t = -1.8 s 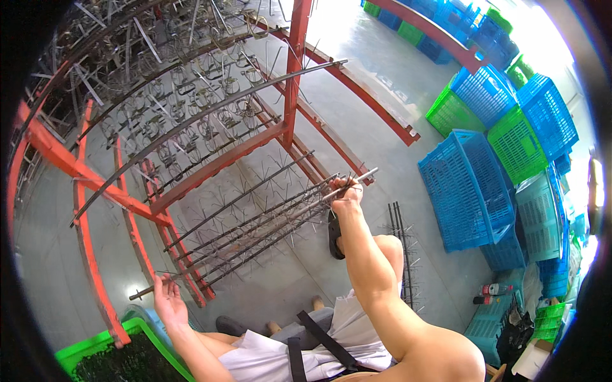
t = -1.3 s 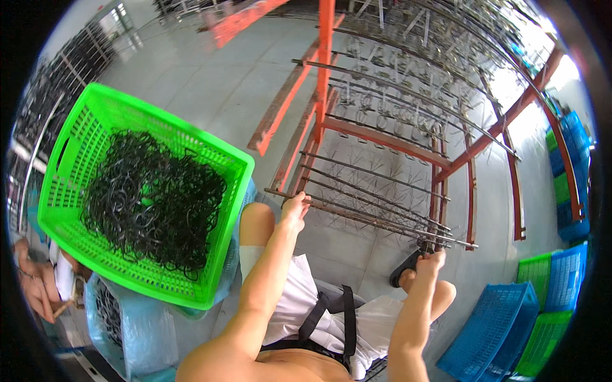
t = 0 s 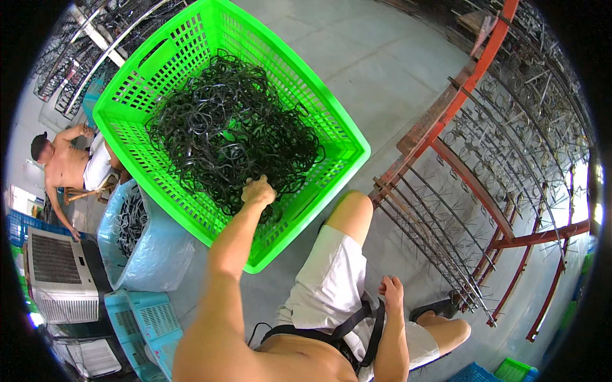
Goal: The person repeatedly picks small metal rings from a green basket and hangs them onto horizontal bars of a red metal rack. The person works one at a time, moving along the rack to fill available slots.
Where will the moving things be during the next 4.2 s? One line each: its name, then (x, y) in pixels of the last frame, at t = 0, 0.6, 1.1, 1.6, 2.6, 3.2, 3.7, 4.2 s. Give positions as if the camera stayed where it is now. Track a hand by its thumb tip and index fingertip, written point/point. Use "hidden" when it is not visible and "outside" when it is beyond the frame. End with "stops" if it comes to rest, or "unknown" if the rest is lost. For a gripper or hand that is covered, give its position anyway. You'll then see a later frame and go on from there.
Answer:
dark eyeglass frame: hidden hidden (323, 172) (336, 176) (490, 317) (490, 307) stops
dark eyeglass frame: hidden (293, 167) (288, 165) (285, 170) (422, 309) (428, 312) (421, 305) (413, 317)
left hand: (269, 188)/(260, 177) (279, 174)/(280, 163) (294, 180)/(283, 163) (289, 183)/(291, 171) (425, 306)/(429, 299) (427, 313)/(428, 303) (420, 302)/(427, 294) (424, 299)/(429, 293)
right hand: (385, 277)/(384, 281) (356, 214)/(350, 213) (317, 171)/(328, 163) (358, 150)/(351, 146) (491, 332)/(493, 327) (492, 321)/(494, 316) (494, 318)/(494, 312) (491, 315)/(491, 311)

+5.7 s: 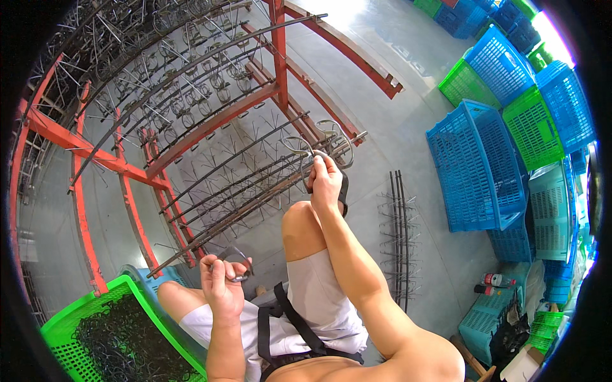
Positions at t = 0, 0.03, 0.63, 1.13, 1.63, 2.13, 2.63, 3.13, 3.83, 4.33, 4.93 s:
spiked metal rod: (256, 202) (256, 202) (256, 202) (256, 202) (256, 202) (258, 201) (257, 204) (254, 206) (244, 210) stops
dark eyeglass frame: (235, 265) (237, 270) (233, 272) (232, 275) (221, 267) (278, 174) (271, 179) (259, 183) hidden hidden hidden
left hand: (224, 266)/(215, 256) (224, 267)/(216, 256) (218, 268)/(227, 262) (229, 272)/(226, 266) (230, 267)/(220, 260) (150, 270)/(148, 266) (160, 260)/(166, 256) (165, 259)/(170, 255) (139, 342)/(140, 343) (180, 323)/(167, 316) (170, 327)/(165, 322)
right hand: (317, 158)/(313, 152) (317, 158)/(312, 152) (307, 159)/(307, 153) (309, 152)/(306, 149) (262, 248)/(258, 232) (291, 175)/(290, 169) (290, 177)/(284, 170) (270, 183)/(270, 174) (295, 170)/(292, 170) (310, 192)/(321, 174) (243, 286)/(241, 276)

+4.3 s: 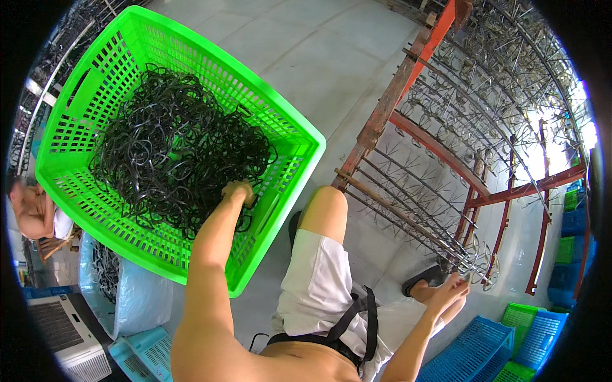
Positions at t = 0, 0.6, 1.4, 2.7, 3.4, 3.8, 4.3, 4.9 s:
dark eyeglass frame: hidden hidden hidden hidden hidden hidden (371, 273) (430, 220)
dark eyeglass frame: hidden hidden (212, 154) (232, 167) (258, 162) (282, 187) (347, 238) (342, 239)
left hand: (249, 200)/(243, 180) (239, 192)/(237, 182) (217, 166)/(208, 167) (221, 159)/(226, 152) (241, 168)/(246, 164) (264, 192)/(268, 184) (352, 253)/(358, 224) (328, 243)/(332, 219)
right hand: (457, 276)/(468, 276) (375, 270)/(380, 263) (274, 242)/(278, 219) (450, 242)/(449, 235) (443, 235)/(444, 229) (449, 241)/(445, 236) (385, 274)/(386, 268) (435, 225)/(426, 225)

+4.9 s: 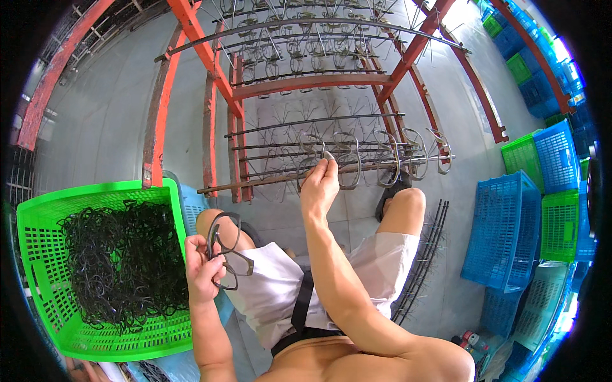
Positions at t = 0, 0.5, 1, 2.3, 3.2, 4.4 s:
dark eyeglass frame: (314, 160) (307, 165) (296, 166) (341, 178) stops
dark eyeglass frame: hidden hidden (254, 233) (274, 169) (276, 168) (286, 184)
dark eyeglass frame: (226, 250) (228, 243) (224, 249) (223, 183) (230, 186) (211, 222)
left hand: (216, 261)/(204, 242) (211, 254)/(213, 242) (224, 247)/(224, 243) (249, 184)/(246, 180) (248, 186)/(247, 180) (215, 213)/(203, 199)
right hand: (324, 159)/(316, 166) (312, 162)/(303, 166) (300, 167)/(306, 154) (279, 168)/(279, 167) (279, 168)/(278, 169) (279, 202)/(287, 196)

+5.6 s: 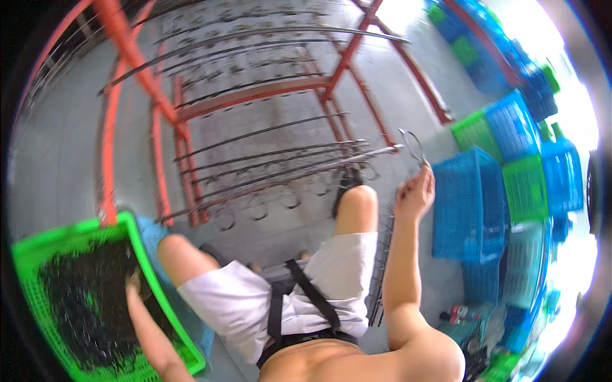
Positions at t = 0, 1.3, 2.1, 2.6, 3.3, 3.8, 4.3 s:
dark eyeglass frame: (415, 158) (365, 148) (360, 146) (376, 146) stops
dark eyeglass frame: hidden hidden hidden hidden (354, 153) (346, 150) (342, 151)
dark eyeglass frame: hidden hidden (120, 296) (229, 281) (273, 230) (262, 235) (266, 234)
left hand: (136, 267)/(133, 272) (116, 280)/(121, 281) (101, 291)/(107, 289) (230, 286)/(223, 271) (271, 252)/(252, 224) (266, 255)/(251, 218) (269, 250)/(258, 220)
right hand: (427, 170)/(420, 172) (383, 150)/(379, 146) (372, 149)/(370, 145) (378, 155)/(388, 147) (360, 157)/(356, 152) (357, 152)/(352, 148) (351, 155)/(345, 146)

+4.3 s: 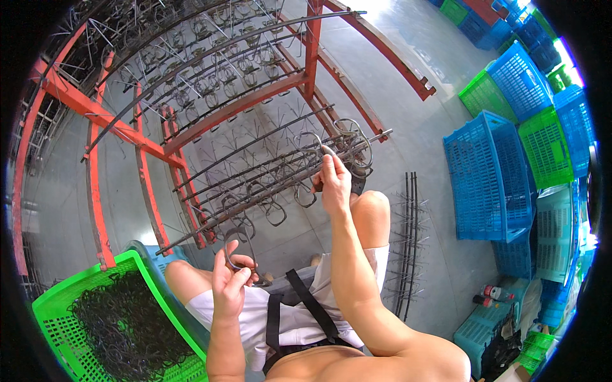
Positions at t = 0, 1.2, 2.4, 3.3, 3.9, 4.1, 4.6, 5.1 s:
dark eyeglass frame: (243, 256) (249, 235) (284, 170) (282, 168) (286, 169) (282, 177) stops
dark eyeglass frame: hidden hidden hidden (131, 317) (154, 300) (227, 300) (204, 281) (218, 259)
left hand: (247, 271)/(236, 243) (253, 242)/(245, 234) (162, 303)/(164, 303) (125, 314)/(128, 311) (159, 309)/(161, 302) (218, 291)/(222, 285) (207, 280)/(203, 261) (218, 273)/(210, 257)
right hand: (328, 156)/(321, 147) (321, 183)/(334, 170) (296, 169)/(291, 163) (290, 167)/(291, 162) (292, 168)/(289, 166) (270, 214)/(278, 186) (266, 198)/(265, 198) (261, 190)/(258, 183)

